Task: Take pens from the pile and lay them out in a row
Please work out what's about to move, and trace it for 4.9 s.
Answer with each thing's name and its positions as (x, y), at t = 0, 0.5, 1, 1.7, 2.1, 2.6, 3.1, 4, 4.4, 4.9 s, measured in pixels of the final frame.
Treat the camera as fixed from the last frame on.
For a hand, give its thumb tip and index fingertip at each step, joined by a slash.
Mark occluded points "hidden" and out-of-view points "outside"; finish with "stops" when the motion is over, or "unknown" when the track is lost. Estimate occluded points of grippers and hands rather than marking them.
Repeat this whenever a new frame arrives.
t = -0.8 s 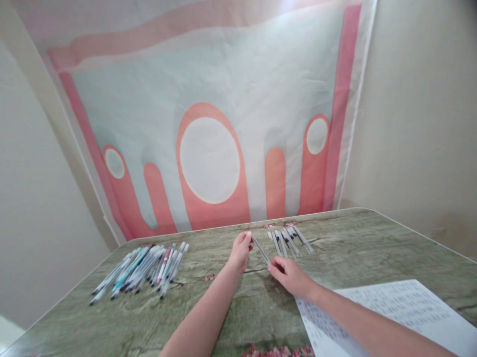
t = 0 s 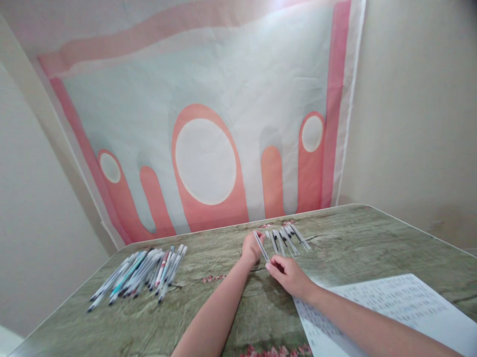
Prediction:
translucent white pen: (262, 250) (263, 251) (263, 252) (253, 250) stops
left hand: (265, 236)/(265, 239) (271, 238)/(271, 239) (269, 236)/(269, 236) (250, 248)/(252, 244) stops

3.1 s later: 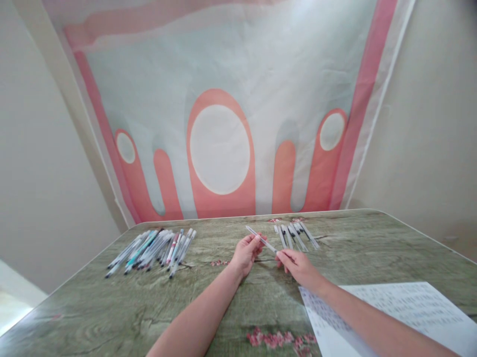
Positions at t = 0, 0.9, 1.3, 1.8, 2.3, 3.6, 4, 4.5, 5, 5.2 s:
translucent white pen: (262, 240) (263, 242) (263, 241) (262, 240) (262, 240) (262, 243) (262, 241) (260, 240) (262, 242) (250, 234)
left hand: (259, 237)/(261, 236) (260, 238)/(261, 239) (260, 238)/(261, 238) (260, 238)/(261, 236) (259, 238)/(260, 238) (260, 238)/(259, 243) (260, 238)/(258, 243) (258, 236)/(256, 241) (260, 239)/(259, 243) (249, 231)/(249, 235)

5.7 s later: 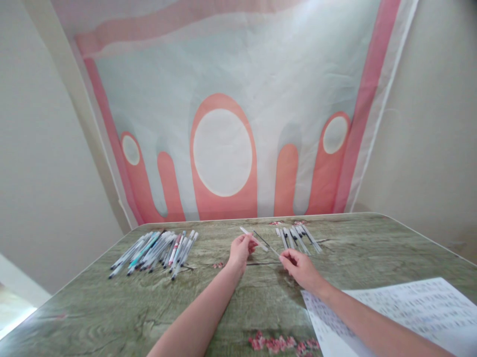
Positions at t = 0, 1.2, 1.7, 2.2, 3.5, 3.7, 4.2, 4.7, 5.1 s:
translucent white pen: (254, 239) (277, 241) stops
translucent pen with black tip: (188, 249) (188, 249) (188, 249) (188, 249) (188, 249) (188, 249) (188, 249) (193, 241) (199, 247)
left hand: (252, 234)/(252, 238) (278, 239)/(276, 239) (282, 238)/(275, 241) (273, 245)/(274, 241) (279, 234)/(281, 233) (280, 236)/(283, 234) (272, 236)/(275, 233) (195, 245)/(195, 243) (198, 248)/(196, 249)
right hand: (282, 259)/(282, 264) (283, 260)/(282, 264) (283, 260)/(282, 263) (284, 255)/(283, 255) (295, 246)/(290, 244) (296, 246)/(290, 244) (295, 246)/(290, 245) (292, 251)/(288, 248) (290, 252)/(288, 248)

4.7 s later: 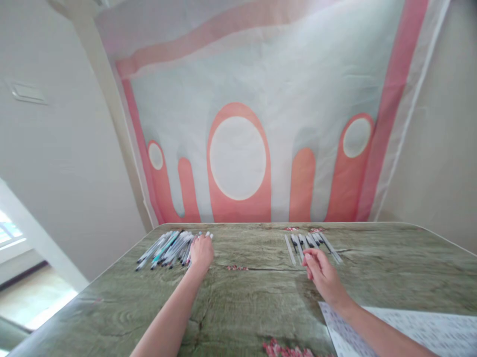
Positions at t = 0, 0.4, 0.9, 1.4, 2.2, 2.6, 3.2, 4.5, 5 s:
translucent pen with black tip: (209, 241) (214, 247) (290, 263) (295, 278) (294, 280) (293, 281) (294, 280) hidden hidden
left hand: (211, 245)/(211, 243) (213, 248)/(212, 248) (292, 264)/(294, 263) (310, 260)/(310, 268) (308, 258)/(309, 272) (307, 257)/(311, 272) (303, 253)/(310, 270) (284, 237)/(282, 236) (290, 236)/(286, 235)
right hand: (309, 257)/(304, 254) (306, 259)/(304, 255) (311, 253)/(305, 251) (310, 253)/(303, 251) (306, 255)/(308, 266) (306, 256)/(309, 267) (314, 250)/(311, 260) (314, 248)/(305, 260) (313, 249)/(304, 260)

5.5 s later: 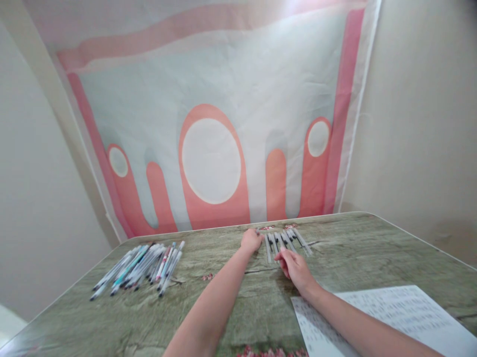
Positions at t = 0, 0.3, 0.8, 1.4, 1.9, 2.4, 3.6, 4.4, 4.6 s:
translucent pen with black tip: hidden hidden (248, 250) (264, 262) (263, 260) (261, 258) (276, 250) stops
left hand: (263, 237)/(261, 237) (260, 238)/(260, 239) (262, 237)/(259, 236) (255, 242)/(259, 242) (251, 240)/(253, 243) (250, 239)/(252, 244) (261, 237)/(262, 239) (263, 240)/(263, 241) (258, 235)/(259, 236)

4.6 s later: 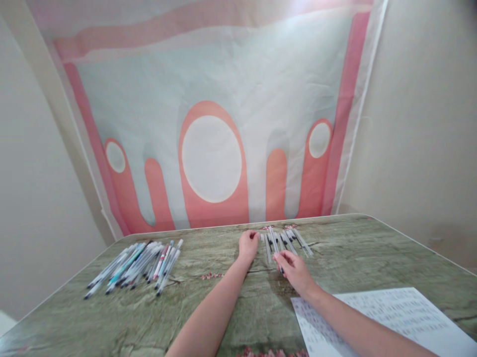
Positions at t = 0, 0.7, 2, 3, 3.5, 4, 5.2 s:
translucent pen with black tip: (277, 250) (253, 253) (252, 255) (252, 255) (251, 254) (251, 254) (231, 245)
left hand: (258, 235)/(259, 236) (251, 250)/(253, 249) (250, 254)/(251, 254) (249, 253)/(249, 256) (250, 254)/(249, 257) (250, 254)/(249, 257) (228, 242)/(230, 245)
right hand: (277, 254)/(274, 262) (270, 264)/(270, 278) (269, 266)/(269, 275) (269, 268)/(269, 274) (269, 267)/(268, 276) (268, 269)/(269, 275) (272, 270)/(271, 278)

